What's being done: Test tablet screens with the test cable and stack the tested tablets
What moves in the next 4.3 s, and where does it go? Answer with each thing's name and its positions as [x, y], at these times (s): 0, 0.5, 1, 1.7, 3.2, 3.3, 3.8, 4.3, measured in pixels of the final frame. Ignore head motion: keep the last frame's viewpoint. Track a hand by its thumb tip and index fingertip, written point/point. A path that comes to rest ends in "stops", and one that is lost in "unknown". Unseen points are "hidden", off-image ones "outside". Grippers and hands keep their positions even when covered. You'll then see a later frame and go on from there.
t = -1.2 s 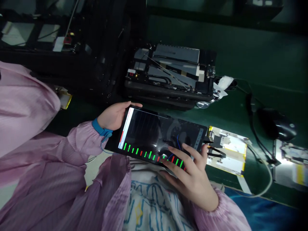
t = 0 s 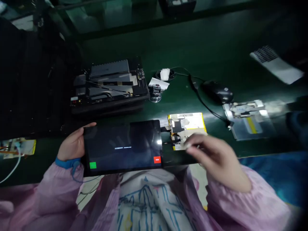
black tablet screen assembly: [123, 147] [121, 148] [120, 148] [128, 153] [125, 152] [126, 152] [122, 151] [124, 150]
white test cable: [190, 147] [168, 142] [167, 144] [165, 150] [165, 149] [165, 149] [217, 139] [221, 142]
black adapter cable: [202, 101] [202, 101] [202, 101] [202, 101] [202, 101] [202, 101] [202, 101] [198, 109]
right hand: [184, 145]/[182, 145] [168, 140]/[166, 148] [164, 141]/[168, 152] [166, 156]/[161, 148] [165, 154]/[161, 149] [165, 154]/[161, 149] [202, 133]/[203, 124] [207, 132]/[210, 136]

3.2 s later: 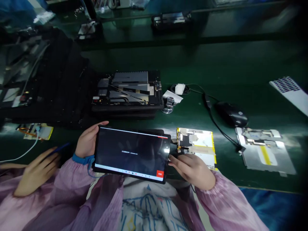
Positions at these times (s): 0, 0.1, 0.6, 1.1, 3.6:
black tablet screen assembly: [132, 153] [132, 153] [129, 152] [130, 151] [126, 148]
white test cable: [172, 158] [172, 159] [229, 160] [233, 164] [189, 144]
black adapter cable: [214, 122] [214, 122] [214, 122] [211, 126] [182, 120]
right hand: [171, 163]/[168, 158] [171, 163]/[168, 158] [213, 151]/[215, 142] [218, 151]/[221, 156] [174, 147]/[178, 150]

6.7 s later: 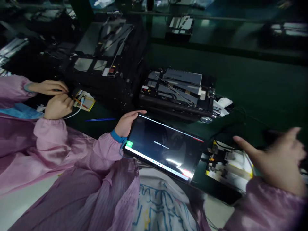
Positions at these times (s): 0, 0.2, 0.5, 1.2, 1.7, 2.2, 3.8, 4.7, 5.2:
black tablet screen assembly: [165, 146] [162, 146] [165, 147] [163, 148] [164, 146] [162, 142] [164, 145] [160, 154] [160, 154]
left hand: [141, 113]/[146, 112] [140, 114]/[146, 113] [140, 114]/[146, 113] [141, 114]/[146, 112] [142, 113]/[146, 111] [141, 111]/[146, 109] [150, 125]/[149, 109] [166, 184]/[178, 164] [102, 124]/[105, 121]

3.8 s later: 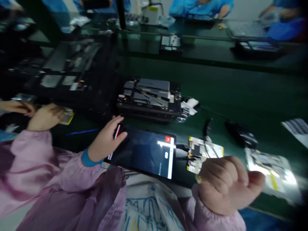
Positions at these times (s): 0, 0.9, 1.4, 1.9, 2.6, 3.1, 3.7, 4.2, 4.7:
black tablet screen assembly: [143, 151] [140, 160] [140, 160] [140, 160] [142, 157] [142, 155] [142, 153] stops
blue pen: [83, 132] [83, 132] [83, 136] [101, 141] [107, 140] [110, 133] [109, 133] [108, 133] [133, 177]
left hand: [127, 134]/[125, 118] [146, 191]/[156, 168] [82, 139]/[86, 136] [102, 138]/[104, 135] [114, 133]/[114, 135] [117, 129]/[117, 128] [117, 128]/[118, 127] [116, 130]/[116, 128] [144, 177]/[144, 174]

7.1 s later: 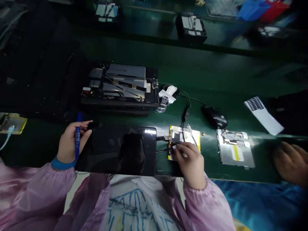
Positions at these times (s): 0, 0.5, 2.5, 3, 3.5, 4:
black tablet screen assembly: [118, 150] [116, 150] [120, 154] [125, 150] stops
blue pen: [78, 138] [78, 133] [54, 199] [119, 162] [118, 162] [131, 166]
small blue pen cap: hidden hidden hidden [149, 157] [172, 112] [169, 109]
left hand: [92, 130]/[86, 128] [92, 130]/[87, 125] [49, 213]/[98, 183] [131, 159]/[132, 157] [135, 162]/[134, 159] [141, 166]/[141, 169]
right hand: [176, 148]/[174, 147] [176, 147]/[172, 146] [135, 160]/[132, 140] [149, 158]/[143, 155] [172, 113]/[171, 118] [168, 113]/[167, 115]

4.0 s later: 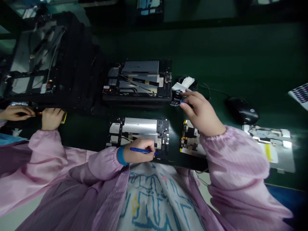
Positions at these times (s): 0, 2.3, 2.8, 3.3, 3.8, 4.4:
black tablet screen assembly: [139, 138] [152, 47] [112, 44] stops
black tablet screen assembly: [138, 78] [138, 78] [132, 86] [141, 129] [133, 142] [133, 140]
blue pen: [143, 151] [123, 129] [110, 129] [80, 136] [104, 137] [105, 135]
left hand: [152, 152]/[152, 154] [121, 131]/[127, 130] [112, 122]/[117, 121] [93, 119]/[105, 117] [110, 129]/[106, 127] [105, 130]/[102, 130]
right hand: [180, 106]/[180, 108] [182, 33]/[181, 37] [146, 70]/[155, 68] [164, 105]/[171, 97] [145, 146]/[148, 130] [152, 145]/[149, 148]

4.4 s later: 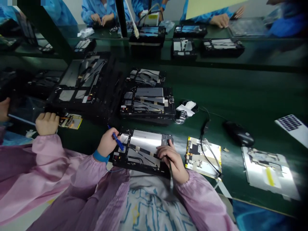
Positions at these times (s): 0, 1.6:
blue pen: [118, 142] [86, 154]
left hand: [119, 137]/[116, 137] [89, 147]/[87, 141]
right hand: [163, 156]/[160, 159] [170, 153]/[166, 156]

